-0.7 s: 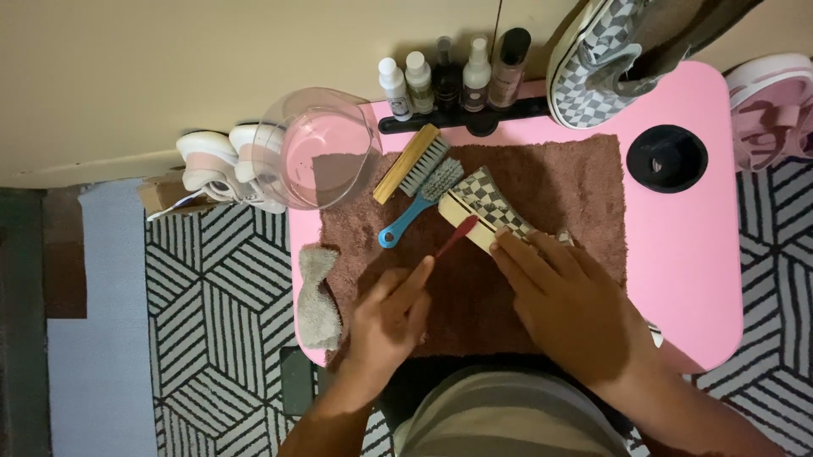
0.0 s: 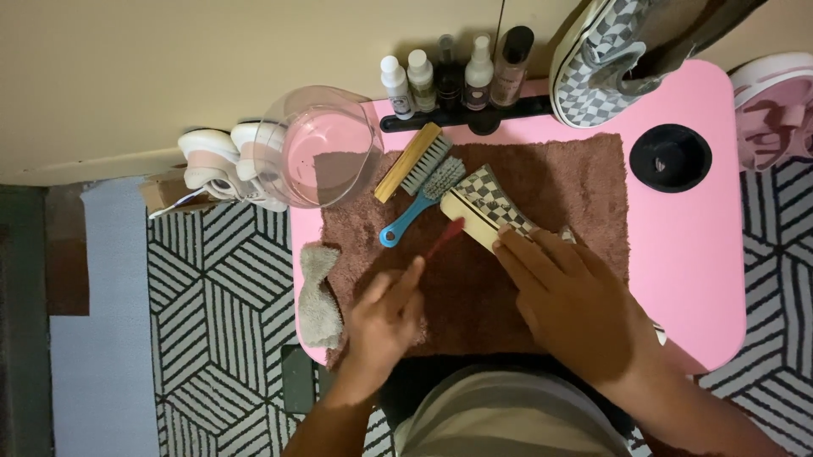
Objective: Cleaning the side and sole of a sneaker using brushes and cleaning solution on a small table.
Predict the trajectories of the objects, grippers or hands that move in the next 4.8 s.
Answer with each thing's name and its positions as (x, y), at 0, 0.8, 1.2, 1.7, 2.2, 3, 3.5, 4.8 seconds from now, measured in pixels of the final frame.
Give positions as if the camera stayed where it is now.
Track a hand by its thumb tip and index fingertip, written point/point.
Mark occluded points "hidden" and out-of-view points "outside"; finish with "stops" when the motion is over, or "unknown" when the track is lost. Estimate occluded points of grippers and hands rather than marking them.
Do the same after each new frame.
red toothbrush: (436, 246) (421, 227) (426, 225) (427, 222) (424, 221) (444, 239) (440, 239) (350, 257)
left hand: (411, 279)/(421, 265) (408, 275)/(410, 248) (411, 276)/(420, 249) (407, 268)/(414, 244) (403, 268)/(411, 241) (418, 272)/(422, 264) (416, 276)/(421, 259) (348, 299)/(337, 275)

